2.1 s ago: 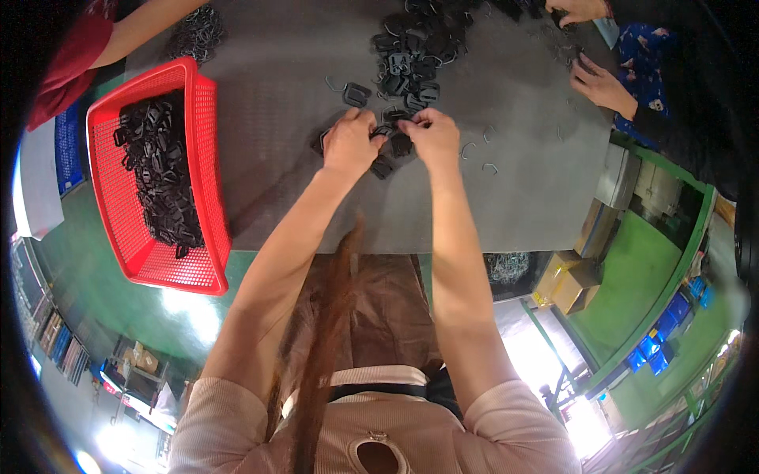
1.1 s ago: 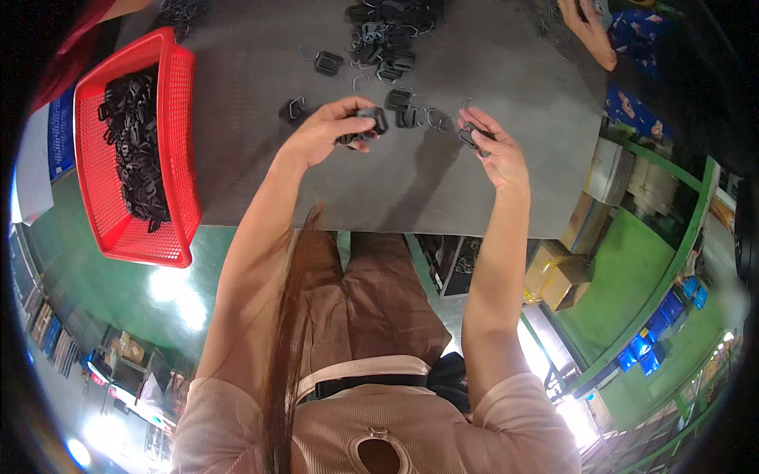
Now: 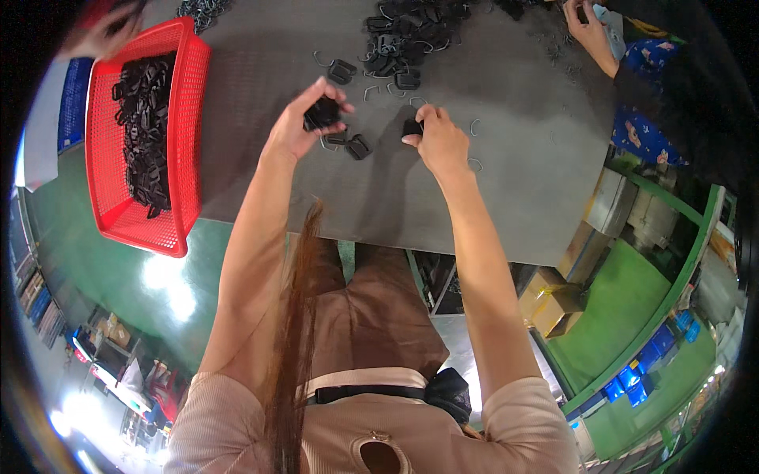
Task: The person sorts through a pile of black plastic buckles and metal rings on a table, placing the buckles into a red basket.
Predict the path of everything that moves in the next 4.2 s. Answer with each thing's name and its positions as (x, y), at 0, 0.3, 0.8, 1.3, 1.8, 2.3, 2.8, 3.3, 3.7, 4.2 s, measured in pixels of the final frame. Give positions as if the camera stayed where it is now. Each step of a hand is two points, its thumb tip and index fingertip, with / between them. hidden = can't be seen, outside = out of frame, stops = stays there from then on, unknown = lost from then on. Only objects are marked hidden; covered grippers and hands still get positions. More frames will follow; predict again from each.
black plastic buckle: (342, 72) (346, 70) (143, 149) hidden hidden hidden hidden hidden hidden hidden
black plastic buckle: (357, 147) (361, 147) (262, 140) hidden hidden hidden hidden hidden hidden hidden
bunch of black plastic buckles: (394, 53) (394, 53) (394, 53) (394, 53) (394, 53) (379, 69) (371, 103) stops
black plastic buckle: hidden hidden hidden hidden hidden outside outside (323, 9) hidden hidden
black plastic buckle: hidden hidden hidden hidden hidden (375, 2) (375, 2) (386, 20) (453, 91) (465, 127)
left hand: (325, 85)/(333, 92) (352, 75)/(331, 67) (149, 146)/(146, 147) (202, 132)/(194, 121) (295, 102)/(285, 91) (353, 47)/(355, 49) (292, 37)/(300, 33) (338, 27)/(322, 12) (349, 45)/(347, 49) (362, 74)/(351, 66)
right hand: (408, 132)/(424, 123) (373, 161)/(387, 136) (253, 164)/(273, 139) (273, 118)/(273, 93) (413, 99)/(421, 98) (396, 55)/(403, 49) (414, 65)/(419, 62) (385, 29)/(393, 18) (430, 92)/(445, 99) (453, 116)/(456, 117)

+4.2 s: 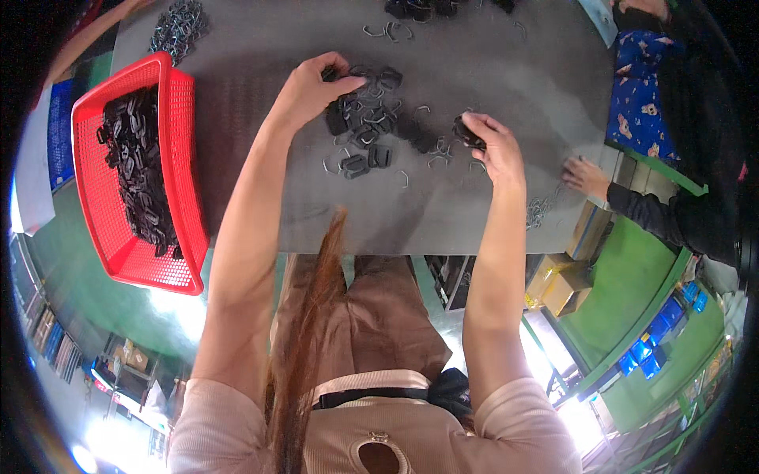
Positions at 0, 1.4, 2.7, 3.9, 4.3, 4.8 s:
left hand: (359, 85)/(346, 76) (237, 112)/(236, 94) (341, 79)/(324, 62) (387, 117)/(371, 109) (334, 110)/(337, 117) (364, 165)/(348, 157)
right hand: (456, 120)/(458, 120) (343, 67)/(354, 49) (444, 93)/(451, 93) (448, 121)/(448, 111) (408, 144)/(418, 132) (379, 160)/(394, 144)

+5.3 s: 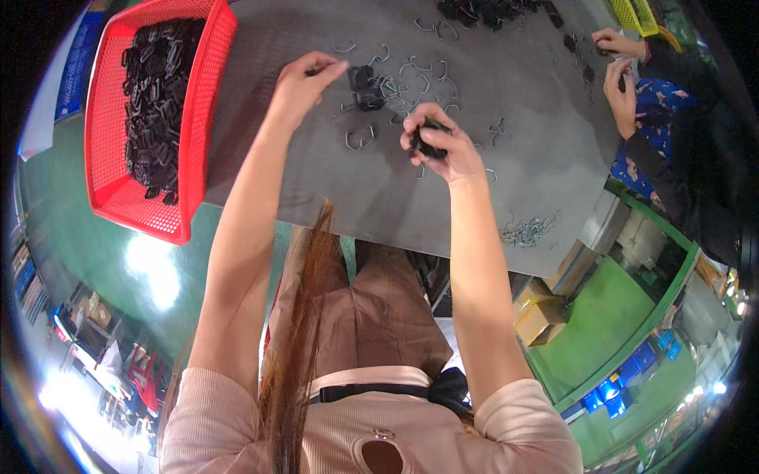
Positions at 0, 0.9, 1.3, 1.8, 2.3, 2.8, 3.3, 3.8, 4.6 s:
bunch of metal rings: (409, 85) (409, 85) (409, 85) (409, 85) (397, 103) (389, 166) stops
left hand: (347, 73)/(334, 65) (311, 98)/(308, 108) (215, 90)/(217, 96) (190, 79)/(192, 57) (429, 51)/(439, 21) (367, 122)/(377, 117) (337, 72)/(348, 71) (365, 45)/(371, 31) (444, 54)/(423, 51)
right hand: (423, 131)/(423, 122) (402, 105)/(409, 106) (282, 75)/(296, 73) (321, 46)/(352, 15) (457, 75)/(481, 62) (434, 66)/(444, 43) (417, 30)/(417, 5) (503, 84)/(503, 84) (467, 97)/(474, 99)

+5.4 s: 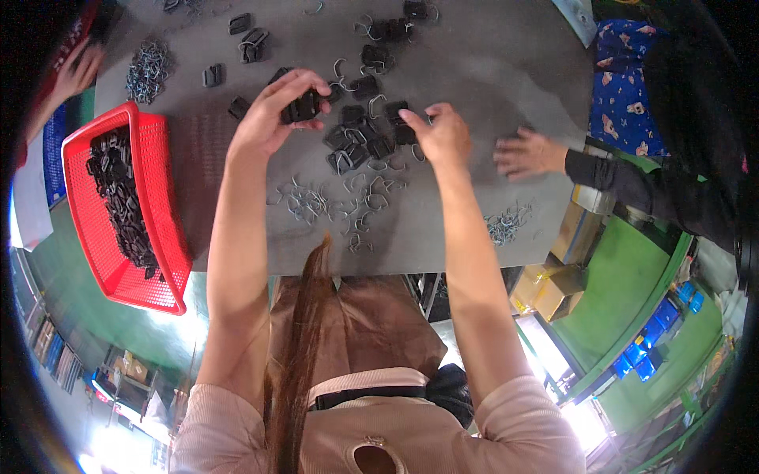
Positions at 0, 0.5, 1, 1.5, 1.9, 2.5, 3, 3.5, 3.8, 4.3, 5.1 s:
black plastic buckle: (240, 108) (240, 108) (240, 108) (240, 108) (202, 140) hidden hidden hidden hidden hidden hidden
black plastic buckle: (253, 45) (253, 45) (253, 45) (253, 45) (253, 45) (270, 54) (272, 101) (275, 106) (230, 125) hidden hidden
left hand: (311, 80)/(318, 82) (349, 131)/(343, 128) (344, 110)/(328, 105) (213, 117)/(227, 118) (152, 149)/(153, 136) (174, 141)/(169, 129) (247, 78)/(218, 62) (286, 109)/(275, 95) (240, 120)/(225, 112) (266, 125)/(259, 109) (368, 133)/(356, 123)
right hand: (407, 117)/(433, 116) (441, 125)/(440, 123) (417, 138)/(420, 137) (287, 89)/(304, 69) (190, 131)/(191, 126) (268, 46)/(274, 34) (321, 98)/(329, 84) (311, 91)/(319, 74) (356, 126)/(376, 116) (385, 87)/(401, 89) (358, 94)/(376, 92)

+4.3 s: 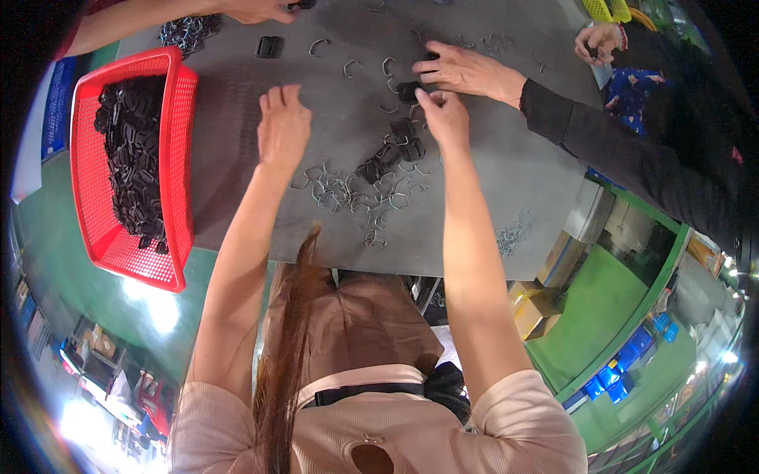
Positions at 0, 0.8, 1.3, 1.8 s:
left hand: (299, 108)/(295, 90) (400, 135)/(388, 123) (364, 161)/(348, 151) (352, 171)/(341, 168)
right hand: (421, 94)/(433, 99) (397, 95)/(413, 97) (409, 157)/(427, 148) (387, 169)/(401, 155)

